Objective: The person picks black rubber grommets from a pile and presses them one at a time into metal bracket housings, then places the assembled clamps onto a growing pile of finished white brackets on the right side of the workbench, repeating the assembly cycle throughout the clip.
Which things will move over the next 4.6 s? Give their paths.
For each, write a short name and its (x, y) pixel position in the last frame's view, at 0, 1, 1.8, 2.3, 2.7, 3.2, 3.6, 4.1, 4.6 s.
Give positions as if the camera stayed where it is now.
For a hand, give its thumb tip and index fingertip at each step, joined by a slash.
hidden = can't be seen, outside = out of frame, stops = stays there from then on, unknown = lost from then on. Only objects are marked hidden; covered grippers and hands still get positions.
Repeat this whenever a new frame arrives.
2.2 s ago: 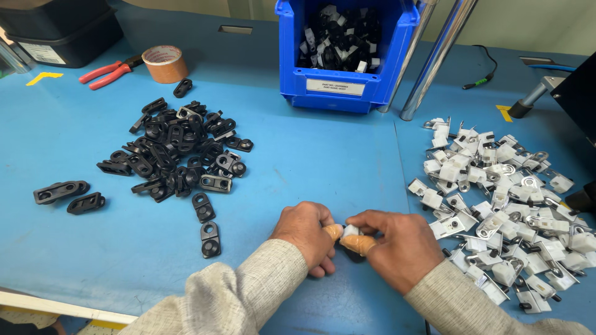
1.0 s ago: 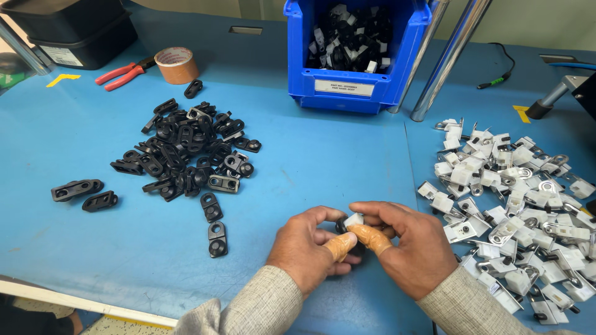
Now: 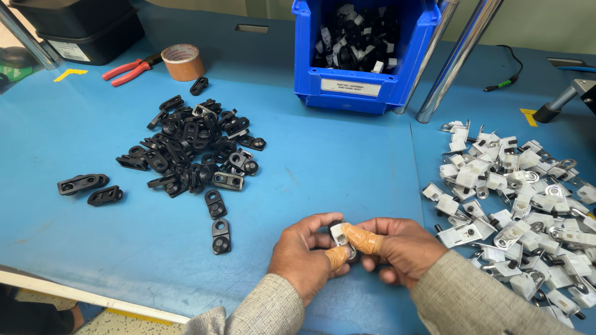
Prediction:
black rubber grommet: (338, 234) (339, 234) (333, 231) (345, 234) (347, 238) (349, 227) stops
white and metal bracket: (342, 238) (340, 237) (336, 234) (347, 237) (350, 242) (351, 228) (355, 231) stops
left hand: (348, 249)/(342, 220) (347, 248)/(342, 222) (347, 240)/(332, 225) (347, 239)/(342, 231) (354, 250)/(342, 241) (354, 235)/(344, 234) (360, 243)/(349, 241) stops
right hand: (353, 234)/(351, 238) (361, 249)/(354, 245) (359, 239)/(350, 239) (367, 216)/(358, 221) (366, 225)/(360, 228) (376, 214)/(365, 228) (380, 233)/(367, 224) (377, 225)/(366, 222) (367, 226)/(361, 227)

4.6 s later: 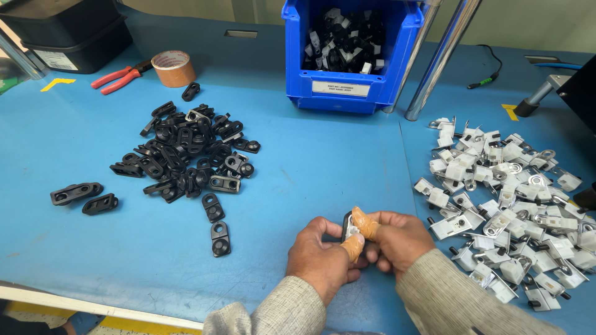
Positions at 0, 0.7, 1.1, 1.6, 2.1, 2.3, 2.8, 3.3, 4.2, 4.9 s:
black rubber grommet: (348, 226) (348, 219) (346, 219) (357, 229) (357, 226) (353, 222) (350, 220) (361, 231) hidden hidden
white and metal bracket: (352, 227) (349, 221) (346, 221) (361, 230) (359, 227) (354, 223) (350, 221) (365, 229) hidden hidden
black rubber grommet: (220, 239) (220, 239) (220, 239) (220, 239) (220, 239) (220, 239) (220, 239) (220, 239) (220, 239) (285, 234)
left hand: (357, 236)/(346, 238) (349, 233)/(345, 231) (347, 225)/(346, 233) (368, 239)/(356, 240) (357, 233)/(353, 235) (350, 225)/(348, 233) (351, 221)/(349, 231) (377, 250)/(351, 225) (226, 220)/(214, 211) (275, 231)/(286, 220)
right hand: (362, 223)/(357, 225) (365, 222)/(359, 223) (366, 261)/(355, 240) (371, 217)/(366, 217) (371, 249)/(368, 221) (373, 279)/(357, 245) (366, 264)/(353, 233) (383, 230)/(373, 218) (395, 188)/(389, 180) (456, 244)/(451, 211)

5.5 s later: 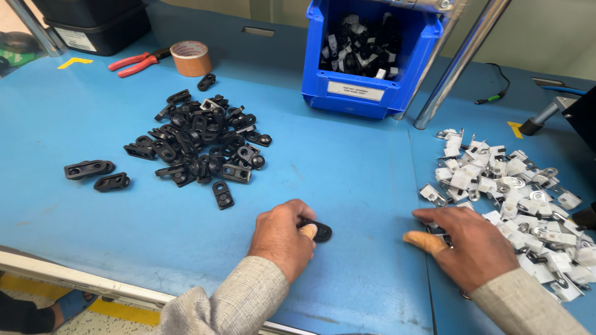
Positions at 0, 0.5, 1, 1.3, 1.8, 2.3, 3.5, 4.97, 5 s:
black rubber grommet: (316, 231) (322, 233) (330, 236) (331, 238) (354, 238) (346, 234) (344, 223) (341, 218) (341, 219)
white and metal bracket: (446, 235) (442, 235) (381, 225) (382, 224) (372, 221) (357, 226) (351, 214) stops
left hand: (311, 231)/(312, 221) (315, 232)/(317, 219) (323, 234)/(321, 226) (323, 236)/(313, 229) (343, 234)/(332, 233) (337, 236)/(330, 244) (353, 235)/(333, 241) (348, 234)/(332, 236) (349, 231)/(333, 236)
right hand: (412, 240)/(423, 213) (427, 249)/(434, 220) (376, 243)/(379, 214) (383, 241)/(384, 212) (369, 234)/(376, 217) (360, 239)/(360, 215) (354, 220)/(345, 203) stops

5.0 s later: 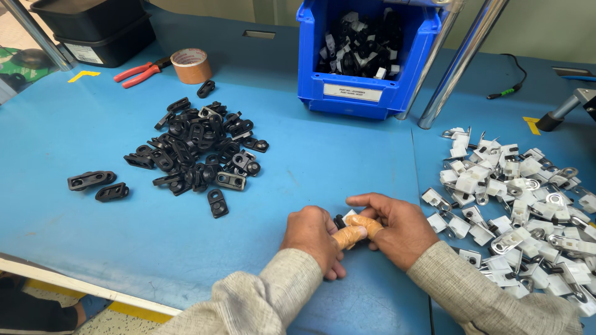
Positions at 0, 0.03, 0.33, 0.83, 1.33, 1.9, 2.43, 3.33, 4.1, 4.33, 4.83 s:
black rubber grommet: (341, 224) (341, 225) (345, 236) (345, 229) (342, 227) (339, 234) (340, 243) (342, 235) (338, 235) (337, 239) (343, 241)
white and metal bracket: (351, 218) (351, 218) (350, 218) (350, 215) (352, 222) (341, 235) (345, 245) (344, 237) (341, 237) (341, 241) (343, 244)
left hand: (351, 239)/(335, 241) (352, 236)/(335, 241) (339, 230)/(338, 240) (346, 229)/(343, 212) (347, 239)/(345, 221) (343, 244)/(338, 217) (351, 256)/(345, 229) (348, 246)/(344, 225) (350, 247)/(339, 230) (350, 251)/(338, 232) (352, 246)/(342, 237)
right hand: (355, 224)/(348, 205) (354, 222)/(348, 204) (353, 224)/(348, 209) (358, 227)/(350, 195) (355, 230)/(353, 217) (362, 213)/(354, 228) (359, 234)/(351, 237) (374, 252)/(358, 237) (367, 246)/(355, 242) (357, 244)/(353, 246) (363, 237)/(358, 236)

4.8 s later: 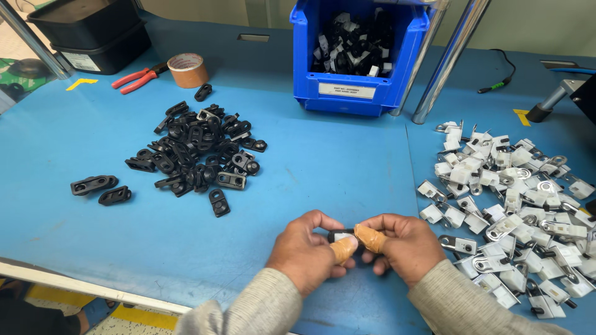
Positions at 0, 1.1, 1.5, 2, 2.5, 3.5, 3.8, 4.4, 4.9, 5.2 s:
black rubber grommet: (343, 236) (346, 225) (346, 223) (343, 224) (353, 233) (352, 228) (352, 227) (352, 226) (349, 228) (350, 243)
white and metal bracket: (344, 239) (346, 226) (346, 224) (343, 225) (356, 236) (353, 229) (353, 227) (352, 225) (349, 227) (350, 239)
left hand: (353, 241)/(342, 232) (347, 225)/(343, 233) (342, 224)/(343, 233) (342, 224)/(341, 234) (361, 239)/(355, 237) (357, 232)/(355, 235) (354, 230)/(357, 234) (347, 237)/(343, 226) (340, 240)/(340, 227) (342, 252)/(334, 235)
right hand: (362, 232)/(358, 232) (374, 237)/(361, 230) (355, 236)/(356, 238) (363, 253)/(357, 243) (372, 225)/(366, 221) (379, 252)/(362, 222) (373, 242)/(366, 223) (376, 217)/(360, 219) (369, 234)/(364, 219) (367, 237)/(358, 234)

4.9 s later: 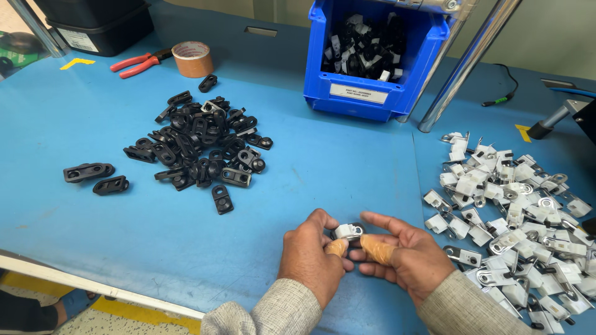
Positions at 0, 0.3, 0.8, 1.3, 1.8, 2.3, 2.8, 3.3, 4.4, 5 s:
black rubber grommet: (348, 233) (347, 247) hidden hidden hidden hidden hidden hidden hidden hidden
white and metal bracket: (348, 231) (347, 243) (369, 153) (394, 47) stops
black rubber grommet: (222, 199) (222, 199) (222, 199) (252, 210) (316, 227) (319, 231) (321, 229) (342, 231) (334, 228) (335, 233)
white and metal bracket: (433, 199) (433, 199) (433, 199) (433, 199) (434, 197) (372, 214) (379, 208) (365, 207) (343, 223) (341, 227)
left hand: (339, 244)/(340, 231) (341, 256)/(333, 238) (236, 209)/(194, 184) (249, 223)/(251, 205) (315, 236)/(317, 215) (314, 225)/(318, 216) (311, 224)/(314, 212) (331, 226)/(322, 223) (321, 225)/(324, 235) (328, 217)/(327, 227)
right hand: (368, 240)/(362, 223) (365, 243)/(355, 238) (376, 172)/(371, 165) (407, 235)/(404, 222) (433, 207)/(429, 187) (374, 220)/(371, 198) (385, 223)/(386, 191) (366, 218)/(370, 201) (350, 237)/(346, 214) (351, 236)/(340, 219)

